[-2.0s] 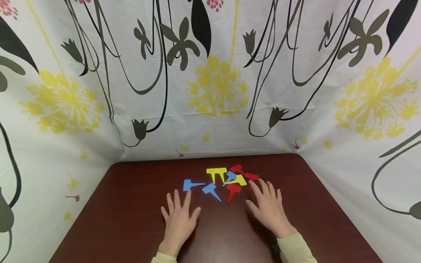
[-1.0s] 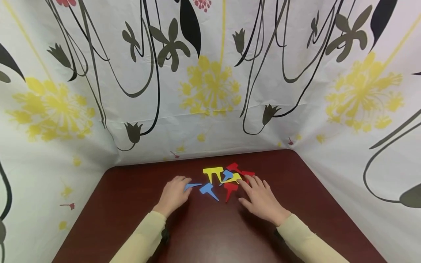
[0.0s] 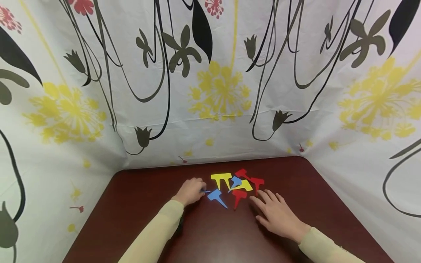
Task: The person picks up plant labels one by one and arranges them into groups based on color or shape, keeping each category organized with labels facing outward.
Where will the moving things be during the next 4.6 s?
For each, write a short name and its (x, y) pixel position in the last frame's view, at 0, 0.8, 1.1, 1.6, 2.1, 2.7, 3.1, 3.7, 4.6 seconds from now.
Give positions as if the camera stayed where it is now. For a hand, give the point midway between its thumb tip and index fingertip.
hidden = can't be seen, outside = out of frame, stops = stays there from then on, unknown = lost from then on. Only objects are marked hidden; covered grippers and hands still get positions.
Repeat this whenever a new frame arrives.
blue T-shaped plant label: (205, 191) hidden hidden (175, 200) (165, 211) (163, 214) stops
left hand: (208, 193) (206, 197) (198, 203) (180, 214) (169, 225) (165, 229) (161, 229) (159, 226) (160, 223)
right hand: (257, 207) (257, 211) (255, 211) (254, 213) (254, 215) (253, 215) (253, 216) (252, 216) (236, 205)

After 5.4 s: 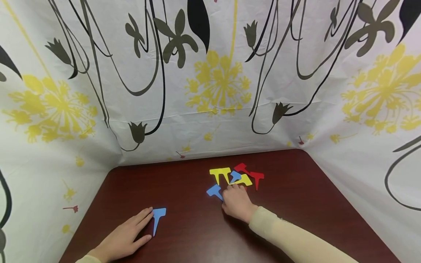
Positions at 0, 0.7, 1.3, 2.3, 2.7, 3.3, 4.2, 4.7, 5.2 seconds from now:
blue T-shaped plant label: (214, 191) (209, 193) (197, 200) (181, 207) (178, 208) (175, 209) (172, 212) (172, 212) (177, 211)
left hand: (157, 224) (157, 225) (157, 225) (157, 224) (157, 225) (157, 224) (157, 222) (157, 222) (164, 216)
right hand: (230, 204) (225, 205) (211, 211) (191, 225) (185, 226) (177, 229) (178, 215) (177, 214) (195, 203)

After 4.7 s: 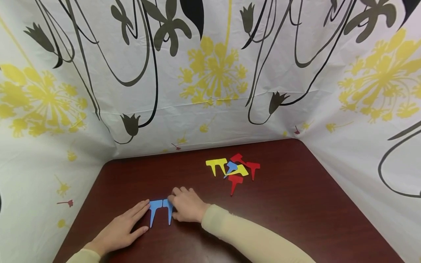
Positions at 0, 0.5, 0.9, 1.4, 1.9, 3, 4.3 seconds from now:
blue T-shaped plant label: (231, 167) (231, 167) (231, 167) hidden hidden hidden (207, 183)
left hand: (153, 216) (160, 209) (172, 210) (176, 210) stops
right hand: (174, 208) (191, 196) (214, 182) (226, 177) (229, 175) (225, 170) (207, 174)

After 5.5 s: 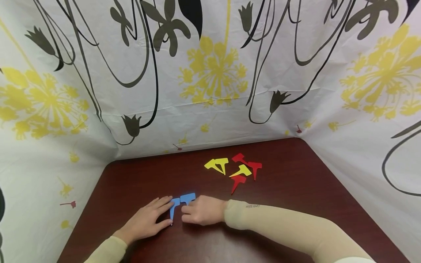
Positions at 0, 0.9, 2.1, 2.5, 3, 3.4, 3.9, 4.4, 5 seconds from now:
left hand: (177, 211) (177, 211) (177, 208) (182, 203) (191, 205) (192, 206) stops
right hand: (191, 218) (192, 199) (194, 196) (203, 185) (220, 172) (226, 171) (228, 173) (228, 173) (225, 168)

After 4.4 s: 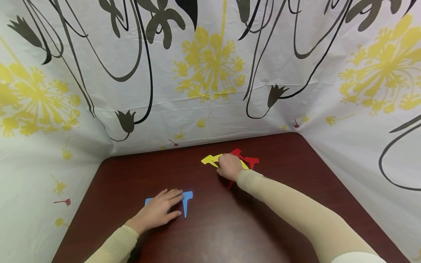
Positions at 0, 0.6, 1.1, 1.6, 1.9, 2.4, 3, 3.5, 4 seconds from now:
yellow T-shaped plant label: (208, 160) (205, 158) (200, 162) (202, 180) (201, 185) (202, 191) (201, 191) (201, 192) (201, 195)
right hand: (225, 169) (222, 164) (218, 168) (219, 186) (219, 193) (217, 205) (207, 187) (209, 189) (209, 192)

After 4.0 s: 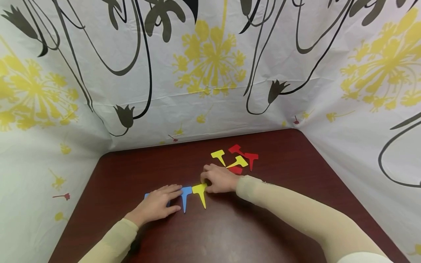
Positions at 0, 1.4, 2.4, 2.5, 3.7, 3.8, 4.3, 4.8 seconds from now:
yellow T-shaped plant label: (218, 155) (216, 155) (217, 155) (217, 155) (215, 169) (215, 173) (215, 181) (215, 186)
left hand: (185, 200) (205, 196) (209, 198) (209, 198) unknown
right hand: (208, 188) (224, 163) (227, 162) (227, 162) (226, 179) (226, 183) (227, 194) (226, 203)

